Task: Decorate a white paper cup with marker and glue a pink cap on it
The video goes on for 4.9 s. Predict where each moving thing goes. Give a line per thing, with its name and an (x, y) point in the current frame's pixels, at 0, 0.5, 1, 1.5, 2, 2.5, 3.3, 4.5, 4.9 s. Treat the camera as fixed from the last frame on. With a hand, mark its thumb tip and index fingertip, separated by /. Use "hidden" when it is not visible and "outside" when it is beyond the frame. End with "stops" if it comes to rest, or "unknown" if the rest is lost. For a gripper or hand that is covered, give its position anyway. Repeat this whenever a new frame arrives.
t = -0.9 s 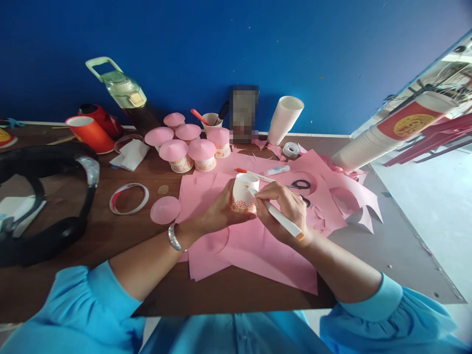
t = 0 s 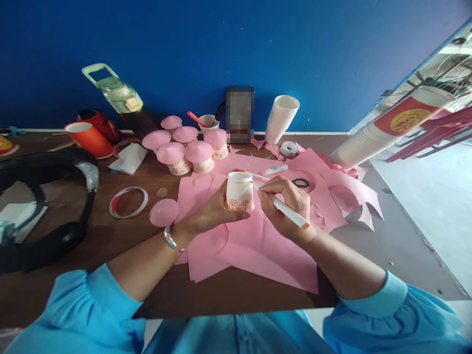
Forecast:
white marker with orange end: (284, 208) (285, 205) (285, 207) (284, 209) (268, 229) (267, 225) (263, 228) (275, 218) (277, 214)
left hand: (252, 215)/(249, 184) (249, 216)/(248, 189) (248, 214)/(250, 186) (249, 212)/(249, 191) (258, 212)/(247, 188) (259, 213)/(251, 195) (260, 212)/(246, 193) (248, 210)/(248, 188) (247, 210)/(246, 192)
right hand: (264, 189)/(262, 196) (266, 187)/(264, 194) (264, 191)/(263, 197) (264, 193)/(264, 200) (251, 207)/(249, 212) (251, 204)/(247, 207) (248, 207)/(246, 215) (258, 197)/(257, 204) (261, 195)/(259, 202)

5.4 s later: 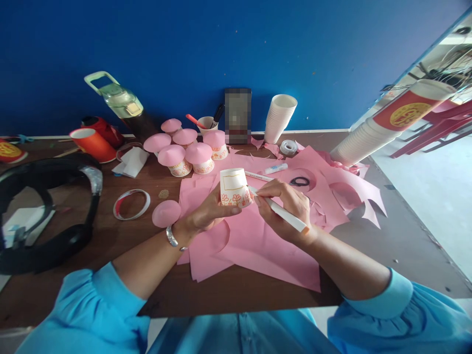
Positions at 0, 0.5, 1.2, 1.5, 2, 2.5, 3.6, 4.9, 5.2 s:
white marker with orange end: (280, 211) (279, 210) (281, 212) (283, 213) (276, 215) (266, 208) (259, 222) (260, 226) (258, 226)
left hand: (245, 209)/(246, 195) (243, 213)/(246, 190) (244, 211)/(248, 191) (243, 211)/(248, 190) (249, 209)/(250, 182) (246, 204)/(250, 187) (251, 207)/(243, 191) (253, 208)/(243, 186) (254, 211)/(242, 187)
right hand: (262, 193)/(259, 200) (261, 193)/(259, 198) (261, 194)/(261, 201) (262, 194)/(262, 202) (257, 202)/(252, 200) (247, 202)/(246, 196) (244, 221)/(240, 207) (247, 217)/(244, 212) (244, 222)/(241, 212)

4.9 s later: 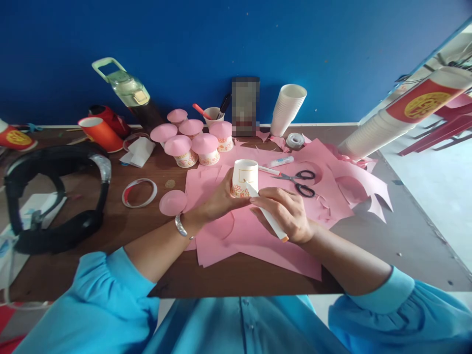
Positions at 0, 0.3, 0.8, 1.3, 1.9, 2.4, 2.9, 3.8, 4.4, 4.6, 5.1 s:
white marker with orange end: (268, 214) (265, 215) (263, 217) (270, 218) (271, 215) (270, 214) (280, 204) (274, 211) (273, 212) stops
right hand: (254, 206)/(252, 201) (251, 211)/(249, 201) (252, 211)/(249, 208) (255, 208)/(253, 208) (258, 202)/(256, 201) (259, 205)/(253, 200) (267, 199)/(262, 191) (261, 202)/(256, 198) (259, 203)/(257, 200) stops

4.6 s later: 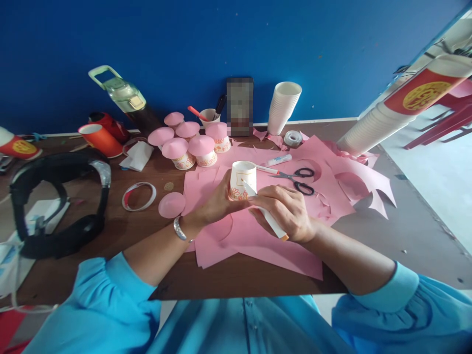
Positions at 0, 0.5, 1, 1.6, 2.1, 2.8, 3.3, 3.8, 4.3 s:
white marker with orange end: (265, 212) (265, 210) (265, 213) (265, 210) (266, 207) (268, 203) (277, 203) (269, 210) (267, 210)
right hand: (252, 205)/(249, 202) (254, 202)/(251, 202) (252, 203)/(251, 203) (255, 201)/(250, 200) (257, 199)/(251, 196) (260, 194)/(254, 194) (266, 193)/(260, 192) (256, 200)/(252, 199) (255, 200)/(251, 200)

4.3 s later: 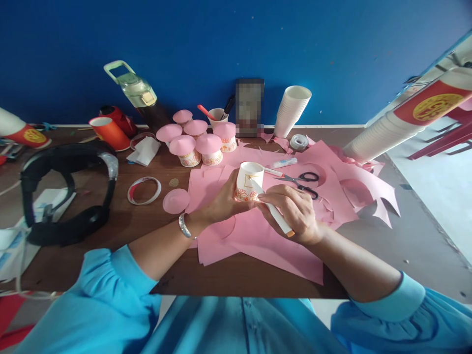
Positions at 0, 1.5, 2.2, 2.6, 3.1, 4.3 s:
right hand: (261, 200)/(258, 200) (269, 195)/(261, 194) (271, 196)/(265, 194) (263, 200)/(259, 198) (264, 199)/(259, 197) (268, 196)/(262, 194)

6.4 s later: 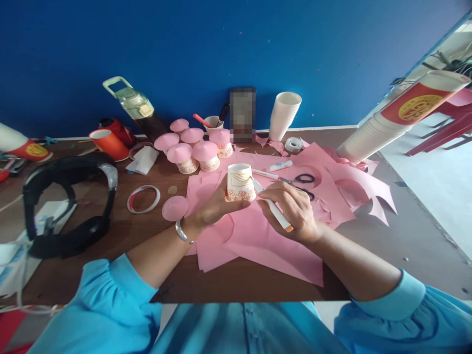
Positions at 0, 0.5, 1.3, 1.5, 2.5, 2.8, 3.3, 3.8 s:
white marker with orange end: (273, 207) (278, 207) (275, 208) (276, 208) (272, 213) (277, 214) (261, 222) (261, 218)
left hand: (253, 202)/(248, 182) (254, 203)/(250, 182) (253, 204)/(251, 185) (254, 205)/(251, 187) (258, 205)/(253, 176) (256, 204)/(251, 181) (258, 208)/(247, 183) (262, 209)/(249, 185)
right hand: (265, 200)/(258, 198) (266, 199)/(263, 197) (264, 199)/(260, 199) (264, 198)/(261, 198) (261, 203)/(257, 202) (266, 204)/(259, 203) (251, 213)/(248, 214) (252, 211)/(248, 209)

